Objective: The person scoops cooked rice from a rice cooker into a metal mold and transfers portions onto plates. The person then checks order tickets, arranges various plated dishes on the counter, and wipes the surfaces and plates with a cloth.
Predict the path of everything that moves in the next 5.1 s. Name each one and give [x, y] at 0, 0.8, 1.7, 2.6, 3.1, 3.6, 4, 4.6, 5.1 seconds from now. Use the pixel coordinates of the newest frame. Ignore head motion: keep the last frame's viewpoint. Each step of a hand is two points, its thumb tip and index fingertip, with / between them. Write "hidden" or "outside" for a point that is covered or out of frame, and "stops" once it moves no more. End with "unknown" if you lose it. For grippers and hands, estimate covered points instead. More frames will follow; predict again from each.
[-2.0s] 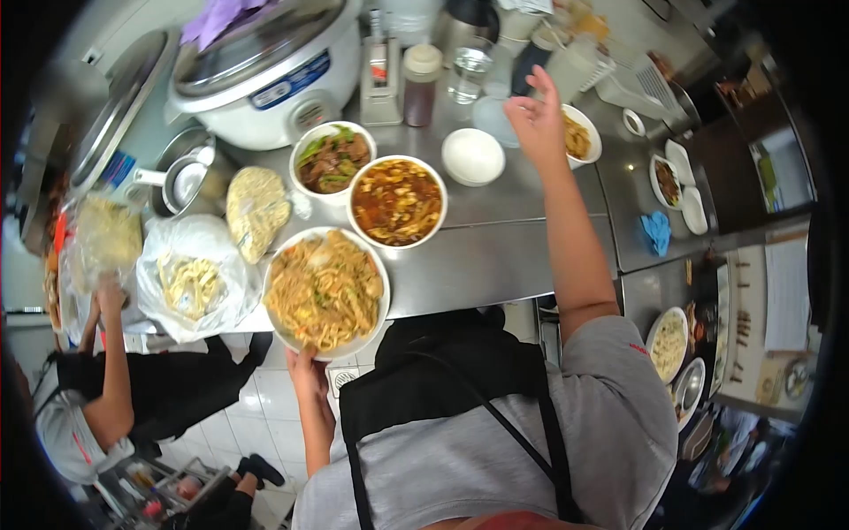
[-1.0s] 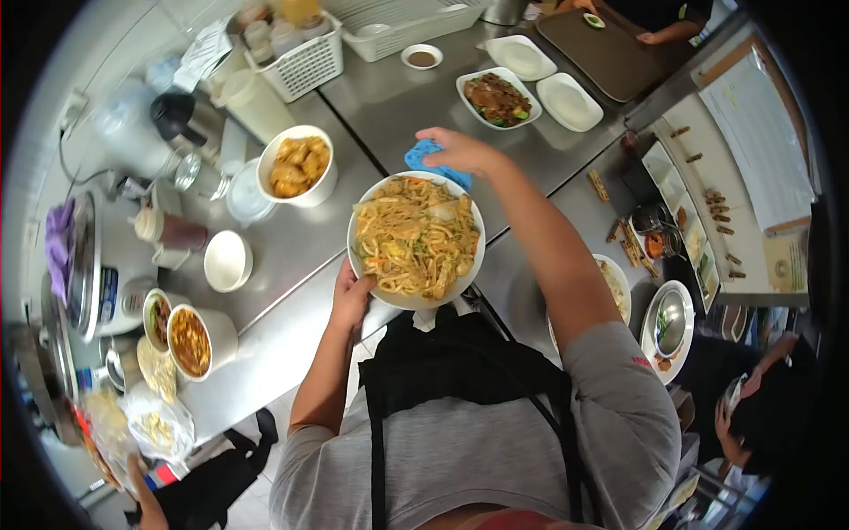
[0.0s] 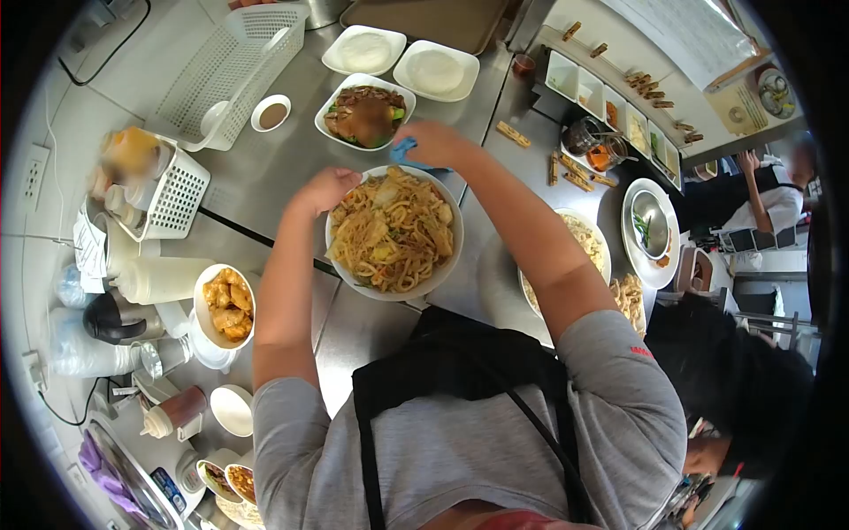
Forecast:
white bowl of stir-fried noodles: [394, 232] [399, 229] [396, 236] [403, 219] [403, 219] [402, 219] [401, 219] [403, 218] [415, 207]
blue cloth: [409, 152] [472, 206] [475, 252] [507, 217] [482, 249] [482, 249] [482, 249] [463, 191] [480, 252]
left hand: [363, 177]/[359, 183] [342, 196]/[346, 205] [331, 229]/[345, 235] [370, 265]/[376, 255] [375, 266]/[370, 247] [375, 266]/[371, 250] [374, 267]/[369, 248] [374, 267]/[370, 246] [402, 261]/[394, 236]
right hand: [407, 160]/[396, 149] [453, 193]/[458, 178] [460, 219]/[468, 210] [512, 192]/[513, 184] [488, 208]/[499, 186] [460, 190]/[458, 186] [477, 201]/[478, 191] [432, 165]/[431, 153] [489, 225]/[483, 222]

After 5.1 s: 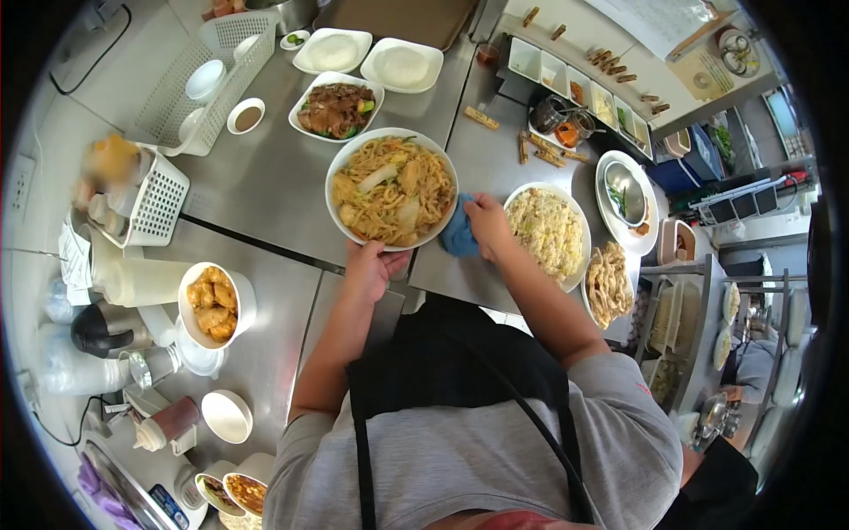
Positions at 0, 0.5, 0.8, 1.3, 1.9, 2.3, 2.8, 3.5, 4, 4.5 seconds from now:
white bowl of stir-fried noodles: [391, 189] [418, 146] [416, 142] [414, 144] [412, 145] [414, 145] [418, 144] [405, 145] [369, 147] [418, 142]
thin white paper sheet: hidden hidden hidden hidden [552, 69] [559, 67] [567, 65] [680, 215] hidden hidden
left hand: [383, 243]/[372, 221] [407, 192]/[392, 172] [403, 186]/[390, 171] [401, 184]/[391, 175] [397, 187]/[393, 179] [398, 186]/[397, 180] [401, 184]/[403, 178] [381, 185]/[389, 185] [356, 188]/[351, 189] [397, 183]/[396, 182]
right hand: [465, 203]/[459, 201] [491, 157]/[490, 157] [560, 87]/[559, 91] [547, 72]/[546, 73] [562, 59]/[560, 59] [557, 68]/[558, 67] [591, 65]/[590, 65] [688, 223]/[686, 226] [729, 250]/[725, 252] [624, 97]/[617, 95]

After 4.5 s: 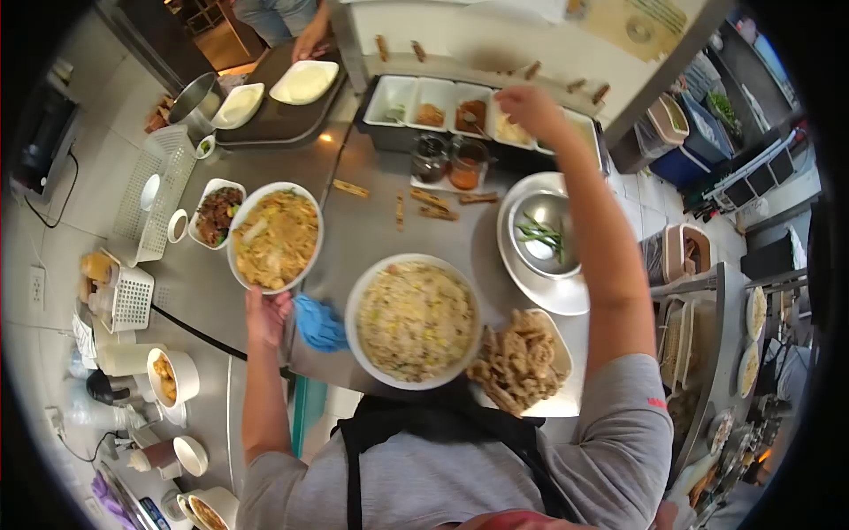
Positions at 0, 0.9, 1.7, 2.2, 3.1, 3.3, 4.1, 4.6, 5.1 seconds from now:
metal spoon: hidden hidden [428, 82] [377, 113] [278, 190] [325, 106] [388, 106] [392, 116] [312, 145]
right hand: [504, 101]/[500, 100] [393, 113]/[403, 107] [440, 74]/[446, 76] [441, 115]/[448, 117] [302, 171]/[306, 168] [346, 108]/[351, 107] [402, 105]/[407, 105] [411, 112]/[414, 117] [336, 133]/[337, 136]

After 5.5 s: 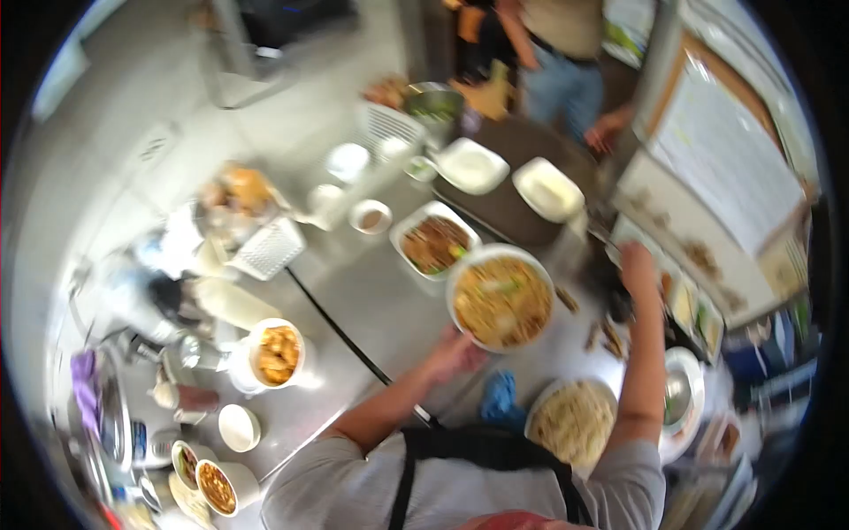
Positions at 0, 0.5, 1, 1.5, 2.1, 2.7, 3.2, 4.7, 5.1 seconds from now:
blue cloth: [500, 400] [500, 400] [489, 398] [480, 398] [487, 411] stops
paper order ticket: hidden hidden hidden hidden [296, 283] [395, 376] [393, 353] [392, 333] [393, 333]
wooden clothespin: [566, 299] [566, 299] [566, 299] [566, 299] [566, 299] [566, 299] hidden [399, 341] [399, 343]
left hand: [470, 327]/[469, 321] [325, 220]/[330, 213] [115, 37]/[112, 46] unknown
right hand: [624, 254]/[620, 252] [625, 258]/[628, 255] [507, 418]/[495, 410] [493, 406]/[486, 403] [447, 395]/[447, 362] [507, 330]/[508, 325] [575, 280]/[579, 273] [407, 340]/[407, 331] [405, 342]/[405, 334]

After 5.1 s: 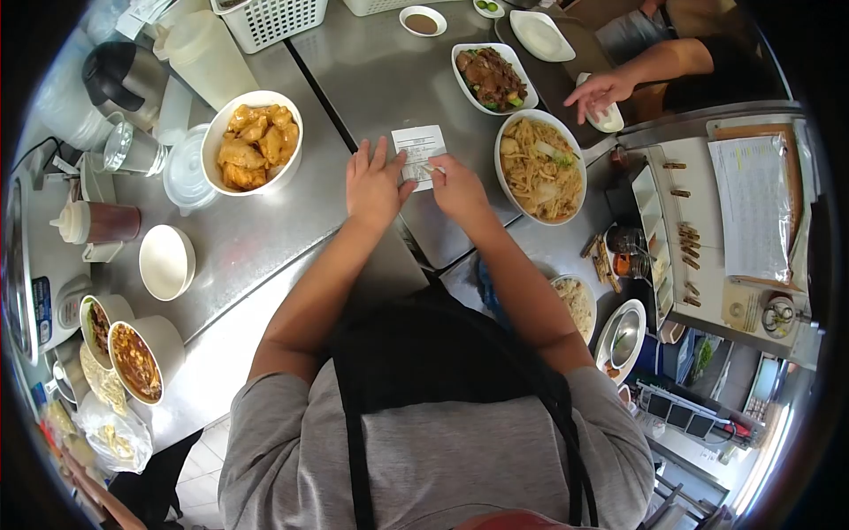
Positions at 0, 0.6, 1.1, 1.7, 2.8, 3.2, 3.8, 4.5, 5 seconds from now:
paper order ticket: [419, 155] [420, 155] [420, 154] hidden [445, 62] hidden hidden hidden hidden
wooden clothespin: [430, 168] [440, 170] [432, 172] [494, 157] [489, 117] [450, 163] [448, 165] [445, 168] [456, 163]
right hand: [437, 169]/[435, 161] [447, 172]/[448, 164] [438, 175]/[438, 167] [476, 155]/[483, 151] [474, 123]/[477, 119] [443, 164]/[450, 153] [441, 171]/[445, 160] [441, 170]/[445, 161] [453, 176]/[455, 168]

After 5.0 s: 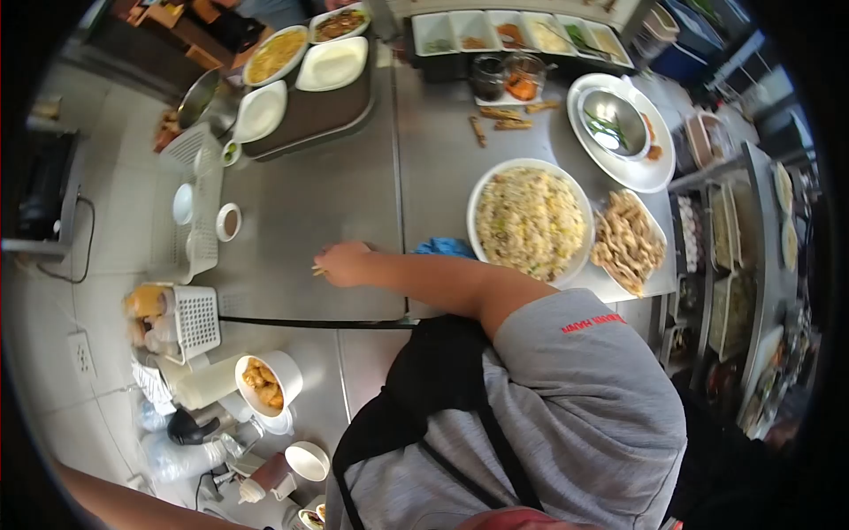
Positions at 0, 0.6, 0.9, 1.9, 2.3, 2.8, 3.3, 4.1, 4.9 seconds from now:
wooden clothespin: [320, 269] [359, 250] [359, 250] [359, 250] [359, 250] [359, 250] [359, 250] [374, 262] [386, 278]
square white plate of fried strips: [627, 242] [627, 242] [626, 241] [643, 181] [335, 234] [311, 265] stops
right hand: [331, 274]/[328, 266] [654, 147]/[652, 133] [674, 219]/[667, 221] [692, 161]/[685, 157] [363, 183]/[362, 181] [307, 222]/[318, 224] [310, 194]/[317, 186] [397, 253]/[395, 243] [592, 183]/[595, 184]

